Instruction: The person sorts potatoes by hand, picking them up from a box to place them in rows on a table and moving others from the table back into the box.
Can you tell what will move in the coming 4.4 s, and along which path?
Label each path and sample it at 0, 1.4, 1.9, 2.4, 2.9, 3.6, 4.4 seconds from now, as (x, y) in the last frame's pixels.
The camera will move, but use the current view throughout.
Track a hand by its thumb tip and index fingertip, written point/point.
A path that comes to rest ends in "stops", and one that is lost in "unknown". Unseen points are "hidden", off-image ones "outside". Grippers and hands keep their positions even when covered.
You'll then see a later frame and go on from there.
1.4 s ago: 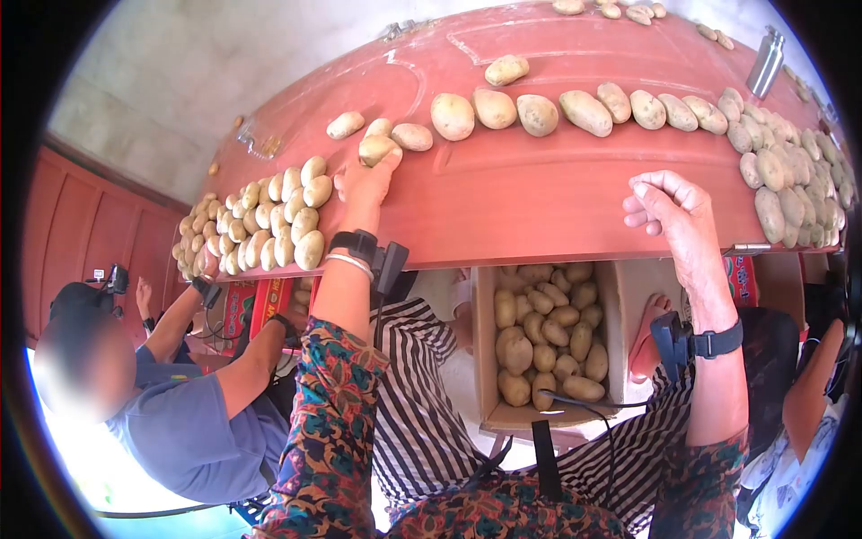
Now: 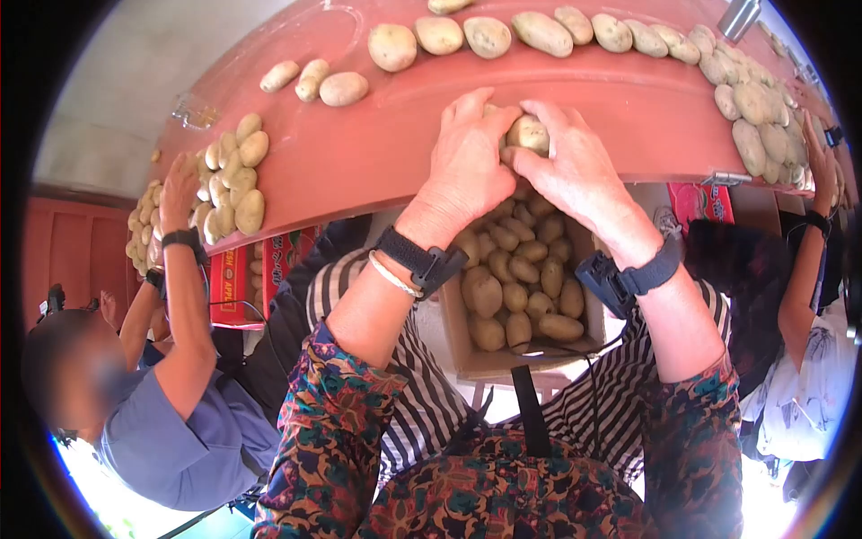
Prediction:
yellowish potato: (527, 136) (524, 153) (554, 268) hidden hidden hidden hidden
left hand: (512, 164)/(517, 110) (519, 179)/(521, 136) (541, 281)/(548, 257) (559, 242)/(562, 223) (531, 213)/(538, 203) (520, 145)/(519, 143) (399, 78)/(415, 76)
right hand: (520, 147)/(532, 109) (573, 240)/(572, 217) (600, 227)/(600, 203) (606, 217)/(607, 193) (590, 222)/(599, 202) (544, 306)/(550, 289) (482, 247)/(491, 245)

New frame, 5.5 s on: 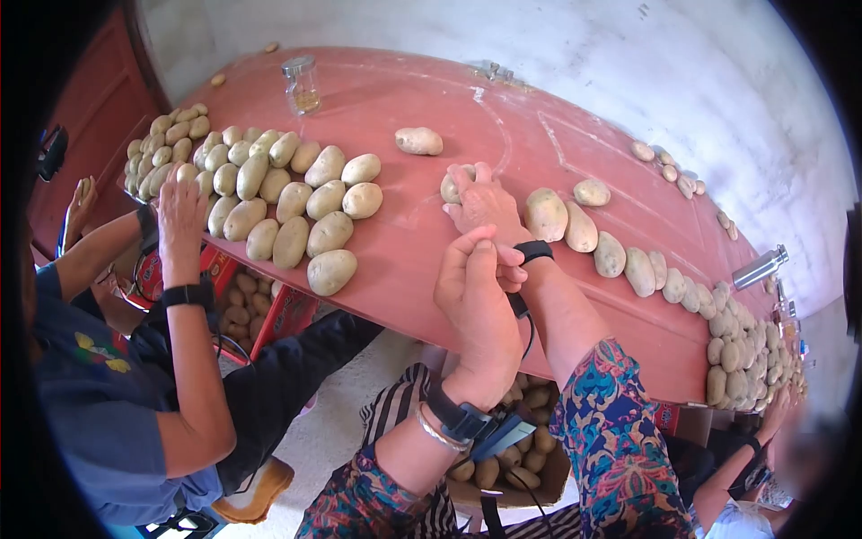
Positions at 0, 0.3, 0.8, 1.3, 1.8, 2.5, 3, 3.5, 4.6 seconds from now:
oblong pale potato: (454, 186) (454, 186) (454, 186) (451, 193) (518, 236) (609, 304) (639, 360) (625, 400) hidden
pinkish-brown oval potato: hidden hidden hidden hidden hidden (604, 357) (640, 417) (672, 383) (606, 391)
left hand: (485, 243)/(491, 229) (484, 244)/(489, 227) (495, 254)/(490, 235) (472, 245)/(470, 228) (481, 247)/(473, 226) (618, 308)/(593, 280) (670, 353)/(650, 357) (665, 381)/(629, 396) (614, 411)/(599, 386)
right hand: (452, 208)/(454, 170) (490, 237)/(494, 217) (495, 262)/(499, 247) (447, 213)/(464, 164) (484, 275)/(488, 229) (604, 320)/(612, 298) (669, 361)/(642, 365) (696, 358)/(671, 357) (641, 373)/(630, 356)

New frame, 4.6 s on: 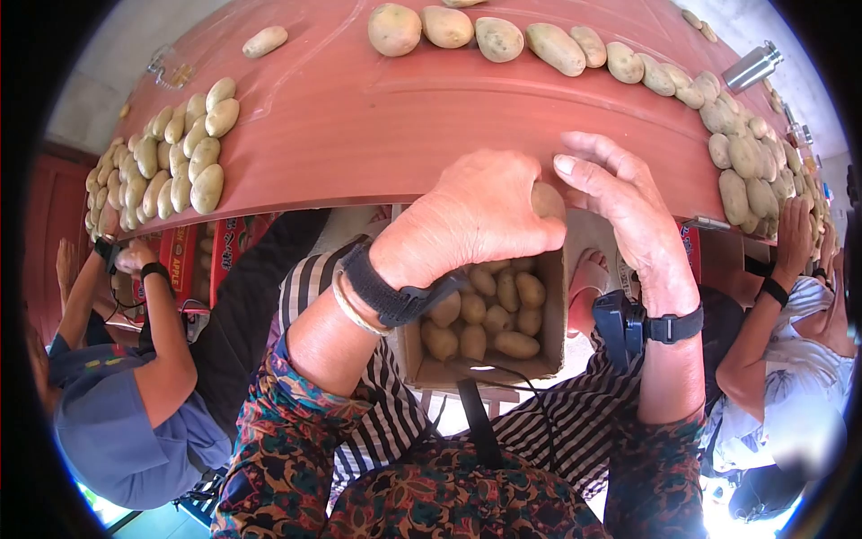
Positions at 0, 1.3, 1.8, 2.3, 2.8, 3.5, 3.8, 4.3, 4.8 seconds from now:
large round potato: (395, 30) (395, 30) (395, 30) (395, 30) (395, 30) (391, 34) (365, 66) hidden hidden
large tapered tan potato: (447, 27) (447, 27) (447, 27) (447, 27) (447, 27) (450, 38) (458, 53) (476, 87) (476, 87)
left hand: (550, 228)/(524, 197) (524, 191)/(520, 194) (531, 197)/(526, 197) (536, 175)/(535, 171) (545, 104)/(554, 111) (370, 48)/(385, 45) (340, 43)/(352, 39) (360, 54)/(372, 50) (392, 35)/(404, 33)
right hand: (563, 154)/(561, 145) (561, 165)/(557, 153) (555, 158)/(548, 150) (549, 136)/(535, 137) (562, 97)/(553, 93) (364, 31)/(410, 26) (354, 78)/(382, 53) (420, 53)/(417, 30) outside

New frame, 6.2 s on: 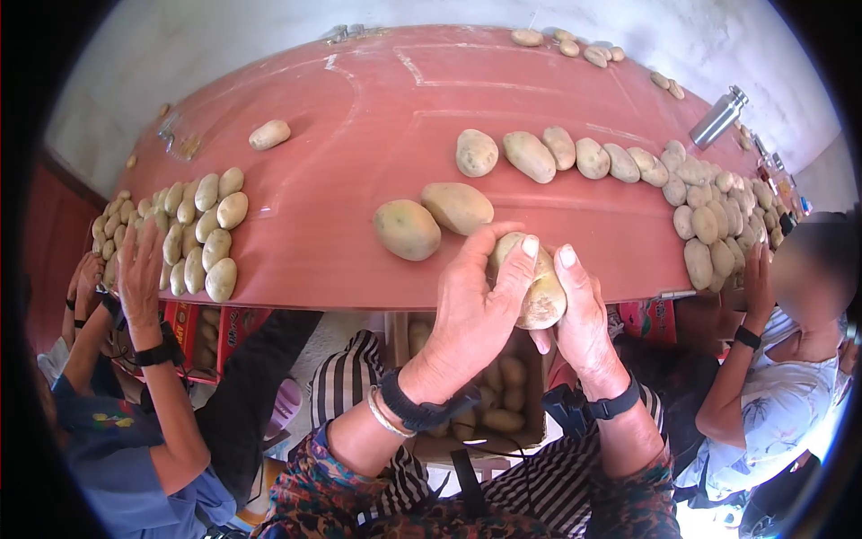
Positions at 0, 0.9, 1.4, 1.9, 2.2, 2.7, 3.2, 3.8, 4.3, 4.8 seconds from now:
large tapered tan potato: (458, 208) (458, 208) (458, 208) (458, 208) (458, 208) (458, 208) (490, 229) (515, 270) (517, 276) (512, 284)
blemished yellow potato: (528, 280) (539, 302) (516, 320) hidden hidden hidden hidden hidden hidden hidden
left hand: (528, 245)/(518, 230) (545, 254)/(532, 268) (528, 322)/(505, 305) (497, 285)/(501, 279) (460, 233)/(458, 196) (446, 234)/(439, 183) (450, 244)/(470, 206) (483, 283)/(496, 241) (486, 289)/(497, 255) (473, 283)/(495, 257)
right hand: (571, 241)/(514, 259) (555, 309)/(533, 280) (552, 292)/(553, 284) (542, 296)/(547, 285) (536, 302)/(543, 294) (530, 311)/(537, 299) (538, 283)/(546, 257) (516, 293)/(535, 247) (518, 302)/(538, 250) (511, 310)/(538, 277)

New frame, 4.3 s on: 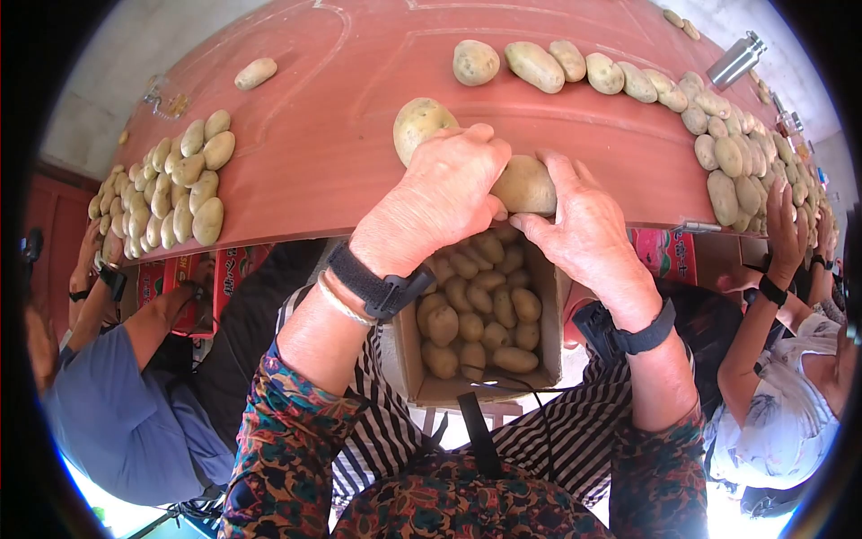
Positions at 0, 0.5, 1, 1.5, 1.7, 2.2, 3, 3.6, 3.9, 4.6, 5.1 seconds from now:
large round potato: (424, 131) (424, 131) (424, 131) (424, 131) (424, 131) (392, 118) (399, 123) (500, 197) (524, 171) (519, 183) (515, 185)
large tapered tan potato: (523, 185) (515, 194) (513, 196) (508, 198) (510, 200) (506, 212) (496, 265) (482, 275) stops
left hand: (487, 200)/(498, 160) (471, 193)/(495, 162) (472, 196)/(492, 167) (458, 190)/(484, 154) (461, 191)/(482, 148) (448, 163)/(463, 122) (414, 125)/(401, 104) (510, 137)/(494, 165) (528, 134)/(500, 128) (529, 230)/(528, 148) (543, 234)/(531, 153)
right hand: (525, 216)/(546, 156) (516, 225)/(546, 187) (515, 226)/(544, 186) (508, 229)/(540, 190) (511, 231)/(540, 190) (509, 244)/(531, 198) (497, 268)/(522, 273) (490, 237)/(513, 165) (513, 214)/(554, 155) (521, 200)/(526, 162) (549, 179)/(521, 175)

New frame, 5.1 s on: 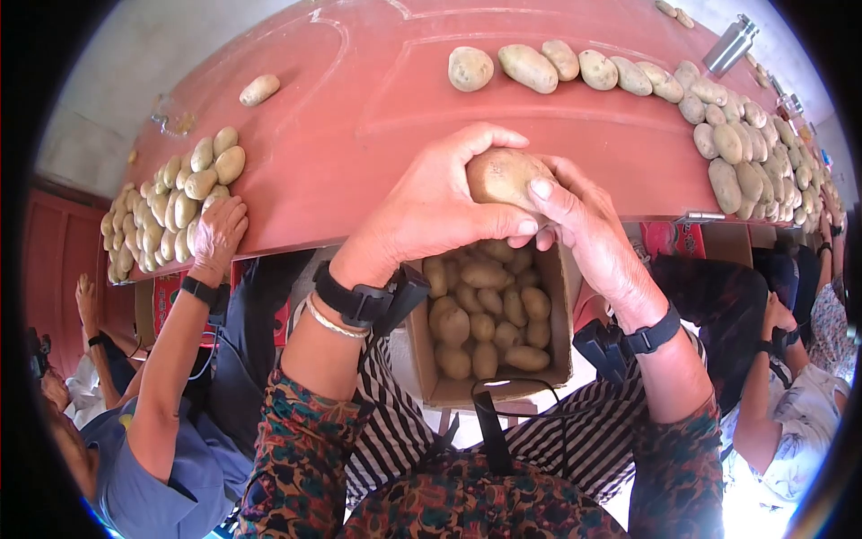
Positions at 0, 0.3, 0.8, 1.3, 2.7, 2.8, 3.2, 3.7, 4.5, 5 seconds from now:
large round potato: (509, 182) (509, 202) (514, 258) (505, 295) hidden hidden hidden hidden hidden hidden
pale spotted potato: (470, 69) (470, 69) (470, 69) (470, 69) (465, 65) (464, 67) (462, 97) (481, 127) (492, 132) (492, 132)
long pale potato: (528, 69) (528, 69) (528, 69) (528, 69) (534, 83) (532, 84) (495, 135) (542, 153) (553, 181) (548, 183)
left hand: (540, 228)/(525, 152) (528, 240)/(517, 183) (508, 288)/(513, 231) (487, 313)/(511, 260) (526, 199)/(518, 199) (522, 194)/(516, 191) (461, 150)/(447, 93) (507, 190)/(495, 119) (519, 183)/(518, 131) (537, 198)/(520, 132)
right hand: (542, 174)/(518, 174) (534, 181)/(512, 202) (514, 218)/(531, 230) (535, 241)/(527, 229) (468, 47)/(501, 43) (459, 53)/(493, 56) (468, 107)/(488, 106) (523, 168)/(539, 113) (568, 142)/(542, 156) (573, 137)/(541, 169)

